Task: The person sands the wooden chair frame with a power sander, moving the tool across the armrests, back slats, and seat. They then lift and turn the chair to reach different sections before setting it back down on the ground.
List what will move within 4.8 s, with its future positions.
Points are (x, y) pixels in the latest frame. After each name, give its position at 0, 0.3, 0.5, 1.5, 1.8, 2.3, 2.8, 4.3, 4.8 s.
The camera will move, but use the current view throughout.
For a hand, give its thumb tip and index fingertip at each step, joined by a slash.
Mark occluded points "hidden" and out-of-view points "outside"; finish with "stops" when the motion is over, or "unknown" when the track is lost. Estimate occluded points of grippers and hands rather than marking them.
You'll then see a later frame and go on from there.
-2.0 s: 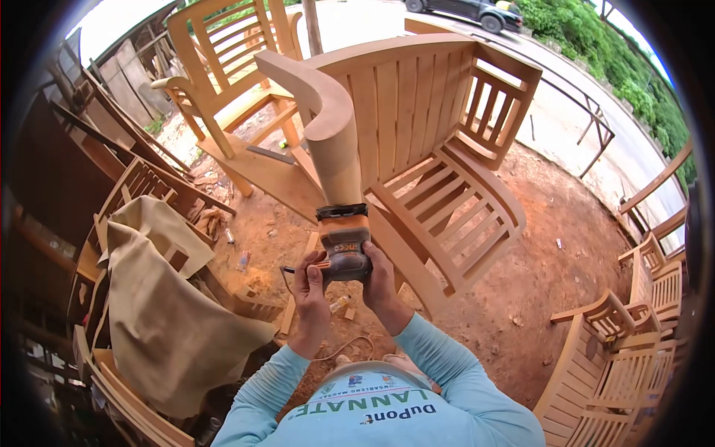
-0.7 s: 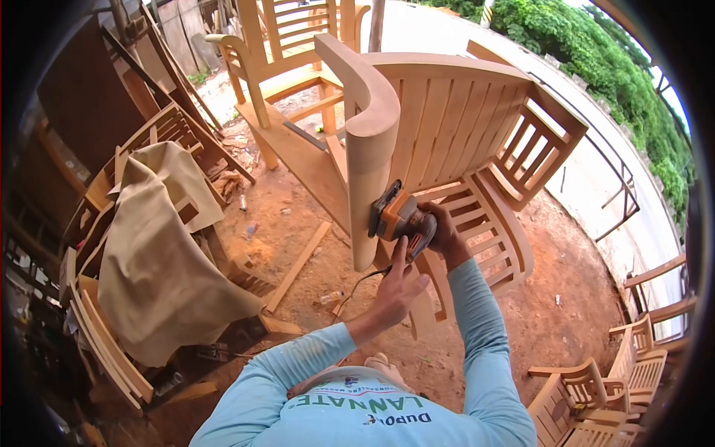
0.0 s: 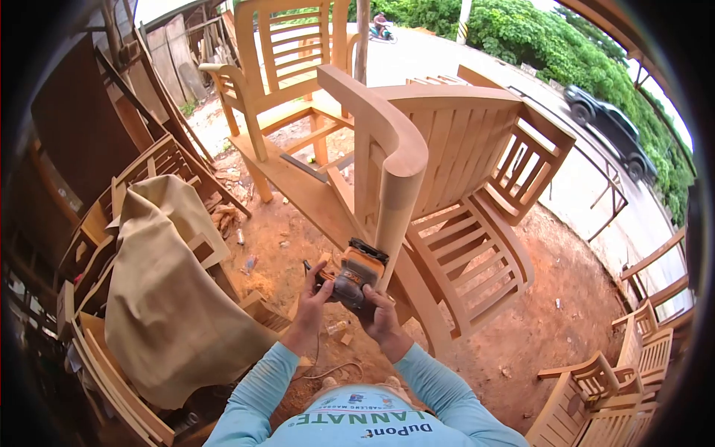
orange and black power sander: (359, 274) (349, 258) (350, 247) (391, 285) (414, 270) (419, 248) (401, 282) (371, 295) (408, 281)
left hand: (329, 281)/(324, 262) (327, 244)/(330, 226) (333, 226)/(342, 212) (387, 312)/(376, 289) (438, 313)/(417, 284) (460, 287)/(428, 260) (405, 317)/(392, 292) (349, 311)/(348, 292) (416, 324)/(409, 299)
right hand: (368, 285)/(354, 276) (346, 270)/(342, 264) (341, 257)/(339, 255) (408, 286)/(399, 286) (429, 259)/(419, 264) (433, 234)/(424, 237) (422, 274)/(412, 278) (383, 303)/(383, 306) (425, 280)/(416, 282)

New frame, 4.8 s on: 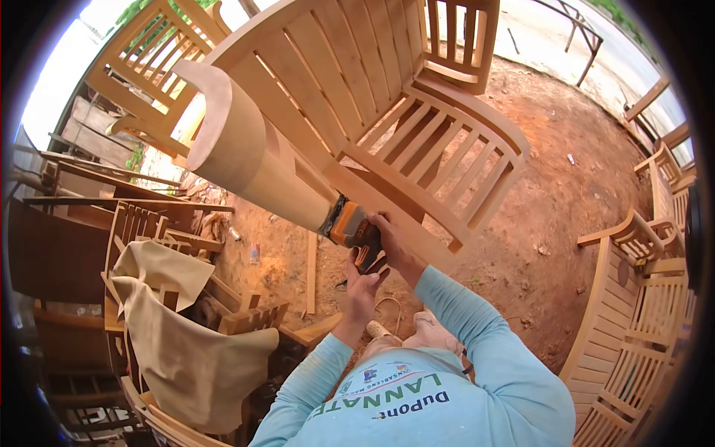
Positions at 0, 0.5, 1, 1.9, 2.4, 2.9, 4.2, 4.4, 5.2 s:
orange and black power sander: (351, 227) (356, 197) (349, 232) (301, 247) (337, 259) (366, 226) (362, 235) (356, 243) (312, 251)
left hand: (374, 278)/(363, 246) (398, 224)/(375, 202) (373, 281)/(357, 251) (277, 239)/(284, 228) (321, 281)/(324, 267) (382, 257)/(386, 245) (382, 270)/(376, 256) (369, 278)/(363, 262) (289, 237)/(294, 232)
right hand: (372, 215)/(368, 218) (364, 171)/(362, 178) (363, 220)/(367, 217) (295, 251)/(299, 248) (340, 262)/(359, 253) (373, 219)/(378, 214) (370, 229)/(373, 230) (366, 240)/(373, 236) (311, 256)/(314, 249)

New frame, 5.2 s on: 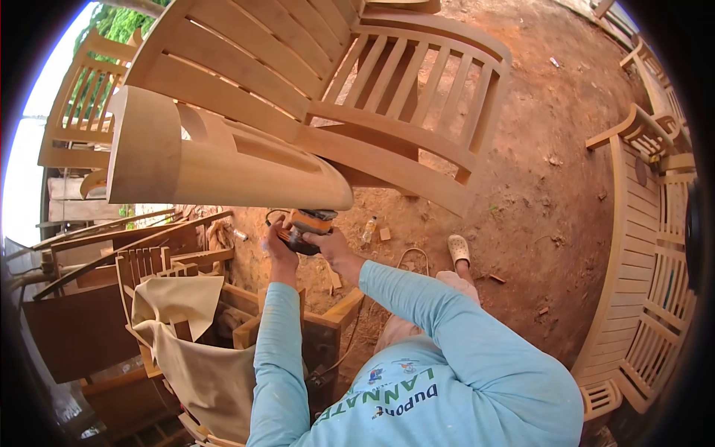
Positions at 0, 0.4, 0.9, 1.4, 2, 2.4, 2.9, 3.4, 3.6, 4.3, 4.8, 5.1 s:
orange and black power sander: (306, 229) (342, 231) (360, 202) (361, 198) (360, 185) (351, 168) (358, 184) (357, 202) (343, 196) (253, 157) (340, 182) (237, 143)
left hand: (278, 222)/(283, 215) (328, 242)/(331, 236) (376, 225)/(381, 220) (376, 226)/(383, 221) (391, 209)/(393, 205) (391, 181)/(391, 180) (396, 204)/(394, 204) (389, 234)/(386, 225) (381, 245)/(375, 226) (359, 310)/(351, 277) (360, 317)/(357, 305) (362, 315)/(359, 305)
right hand: (305, 235)/(307, 226) (346, 233)/(358, 222) (367, 195)/(367, 193) (385, 184)/(374, 196) (387, 163)/(374, 180) (373, 140)/(367, 163) (379, 160)/(374, 178) (383, 184)/(370, 197) (374, 179)/(359, 187) (274, 126)/(284, 120) (356, 159)/(354, 164) (255, 102)/(266, 94)

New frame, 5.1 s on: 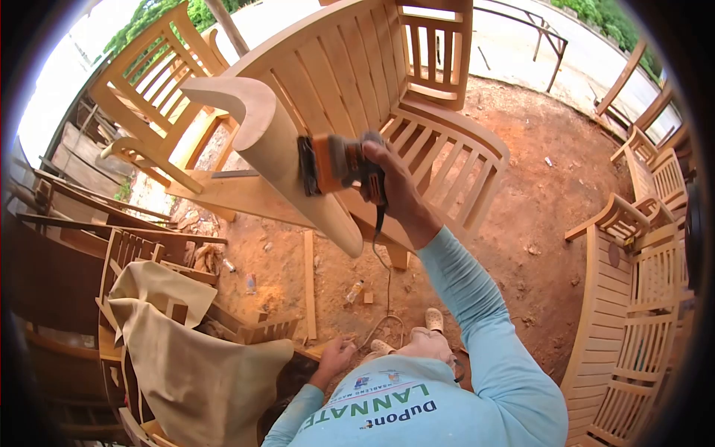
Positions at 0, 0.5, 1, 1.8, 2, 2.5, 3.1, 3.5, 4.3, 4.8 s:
orange and black power sander: (338, 164) (362, 235) (365, 290) (340, 318) (339, 318) (334, 329) (344, 318) (408, 254) (426, 241) (425, 243)
left hand: (352, 346)/(349, 339) (338, 356)/(335, 348) (351, 333)/(347, 315) (346, 329)/(337, 314) (337, 341)/(327, 322) (338, 339)/(331, 330) (345, 332)/(335, 318) (333, 364)/(329, 358) (329, 398)/(325, 382) (323, 402)/(323, 378)
right hand: (370, 145)/(362, 142) (377, 234)/(384, 227) (367, 297)/(381, 278) (345, 324)/(356, 300) (346, 325)/(360, 297) (342, 342)/(344, 315) (348, 329)/(356, 302) (405, 255)/(430, 240) (422, 235)/(443, 228) (419, 235)/(442, 229)

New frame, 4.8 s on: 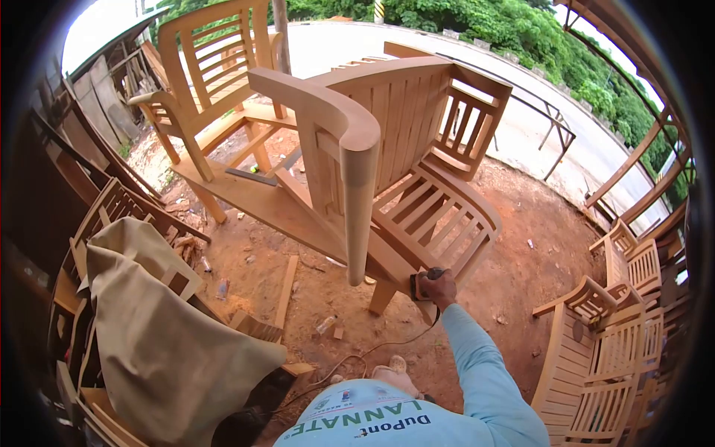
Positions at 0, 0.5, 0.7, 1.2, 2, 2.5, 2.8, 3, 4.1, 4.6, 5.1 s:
orange and black power sander: (426, 284) (426, 284) (427, 285) (428, 284) (430, 283) (345, 383) outside outside (232, 445) stops
left hand: (307, 412)/(306, 390) (313, 446)/(315, 416) outside/(318, 416) outside/(319, 413) outside/(376, 446) outside outside outside outside outside outside
right hand: (424, 275)/(441, 275) (424, 277)/(442, 274) (426, 279)/(443, 274) (428, 279)/(444, 270) (427, 280)/(438, 271) (352, 383)/(338, 364) outside/(265, 441) outside (299, 443)/(285, 435) (379, 412)/(381, 405) (434, 421)/(436, 424)

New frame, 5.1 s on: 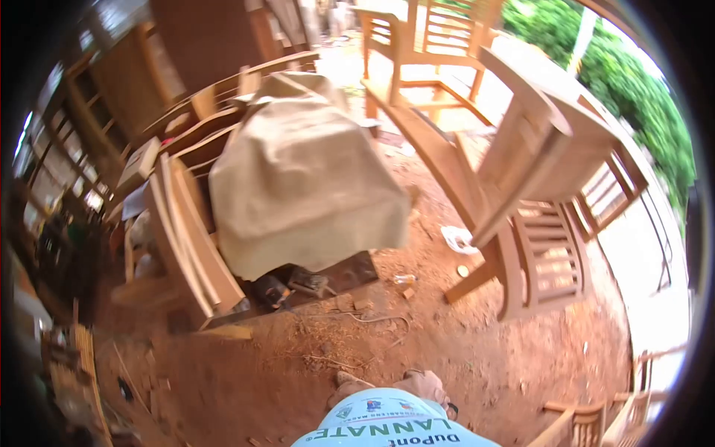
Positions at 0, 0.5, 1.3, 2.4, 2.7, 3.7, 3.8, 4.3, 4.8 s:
left hand: (291, 413)/(295, 418) (360, 377)/(362, 382) (485, 304)/(487, 313) (514, 292)/(497, 302) (497, 290)/(483, 299) (508, 290)/(497, 299) (508, 293)/(497, 301) (499, 297)/(490, 302) (511, 299)/(501, 310)
right hand: (443, 403)/(439, 409) (526, 381)/(523, 385) (588, 323)/(585, 324) (589, 278)/(584, 287) (584, 282)/(577, 288) (589, 273)/(582, 277) stops

